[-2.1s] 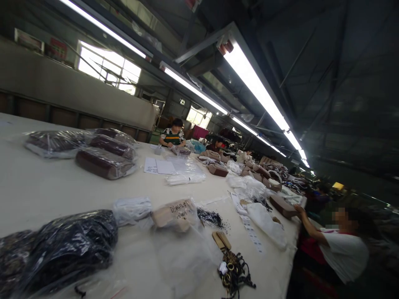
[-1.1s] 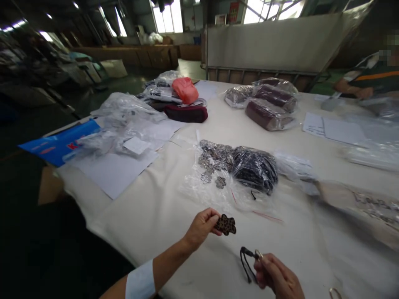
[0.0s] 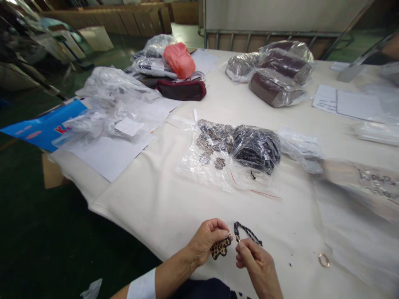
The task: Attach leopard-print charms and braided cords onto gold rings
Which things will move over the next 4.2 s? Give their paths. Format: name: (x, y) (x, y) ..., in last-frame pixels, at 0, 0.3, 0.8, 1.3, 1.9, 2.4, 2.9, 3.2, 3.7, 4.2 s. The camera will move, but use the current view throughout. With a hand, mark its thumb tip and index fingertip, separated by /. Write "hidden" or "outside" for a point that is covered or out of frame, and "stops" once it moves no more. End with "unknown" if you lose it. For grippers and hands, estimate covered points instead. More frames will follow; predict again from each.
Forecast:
leopard-print charm: (220, 247) (221, 254) (219, 245) (230, 251) hidden hidden hidden hidden hidden hidden
gold ring with black braided cord: (244, 233) (242, 234) (241, 235) (244, 256) outside hidden hidden hidden hidden hidden
gold ring: (324, 260) (324, 260) (324, 260) (324, 260) (324, 260) (326, 259) (282, 253) (265, 249) (258, 247) (254, 243)
left hand: (230, 234)/(227, 231) (234, 244)/(231, 240) (229, 244)/(235, 243) (240, 253)/(246, 254) (258, 260)/(261, 255) (260, 261)/(263, 258) (276, 252)/(279, 247) (265, 248)/(268, 252) (256, 242)/(260, 246) (255, 241)/(251, 239)
right hand: (239, 242)/(237, 254) (234, 244)/(234, 254) (233, 247)/(235, 262) (246, 256)/(243, 272) outside (337, 274)/(326, 261) (290, 257)/(281, 260) (272, 252)/(263, 259) (266, 247)/(258, 258) (255, 243)/(251, 239)

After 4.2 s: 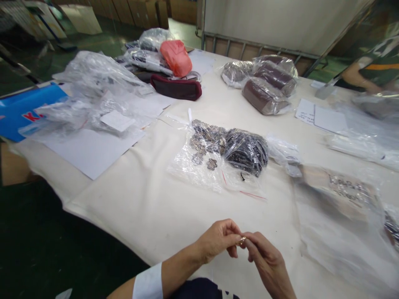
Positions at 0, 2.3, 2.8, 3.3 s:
gold ring: (243, 241) hidden hidden (261, 236)
black braided cord: hidden hidden (232, 205) (232, 214)
left hand: (244, 239)/(240, 237) (244, 178)/(245, 178) (220, 222)/(222, 220) (236, 198)/(236, 197)

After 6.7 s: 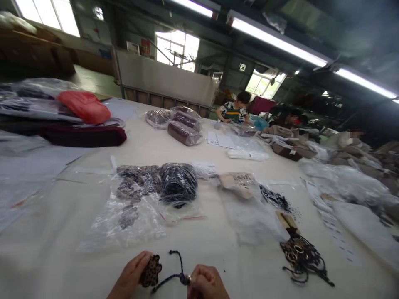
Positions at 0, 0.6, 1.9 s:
gold ring: (188, 280) (199, 257) (219, 282)
black braided cord: (176, 273) (189, 251) hidden
leopard-print charm: (151, 271) (180, 275) (203, 277)
left hand: (155, 253)/(155, 264) (186, 258)/(185, 265) (193, 281)/(195, 274)
right hand: (192, 281)/(191, 289) (198, 257)/(200, 273) (226, 278)/(225, 295)

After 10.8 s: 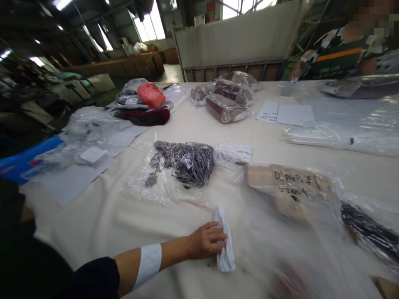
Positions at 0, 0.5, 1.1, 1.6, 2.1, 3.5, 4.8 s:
white tissue paper wrapper: (224, 239) (213, 272) (208, 270) (201, 264) (203, 269) (203, 278) (205, 257)
bunch of gold rings: hidden hidden hidden hidden hidden (199, 268) (202, 244)
left hand: (221, 249)/(223, 247) (203, 247)/(217, 237) (194, 242)/(192, 247) (194, 273)/(196, 257) (185, 262)/(191, 250) (173, 287)/(173, 285) (170, 284)/(178, 274)

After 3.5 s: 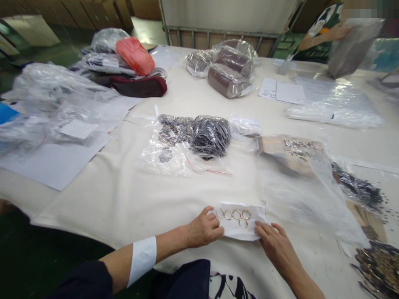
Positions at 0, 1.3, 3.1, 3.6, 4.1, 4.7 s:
white tissue paper wrapper: (240, 222) (238, 208) (235, 202) (230, 209) (232, 217) (221, 209)
bunch of gold rings: (235, 216) (233, 200) (233, 188) (231, 192) stops
left hand: (220, 231)/(218, 231) (213, 231)/(218, 223) (213, 188)/(209, 194) (207, 209)/(207, 212) (209, 208)/(210, 201) (198, 194)/(199, 191)
right hand: (263, 234)/(255, 232) (252, 245)/(252, 232) (257, 201)/(262, 206) (224, 232)/(222, 214) (235, 185)/(235, 175) (246, 179)/(241, 178)

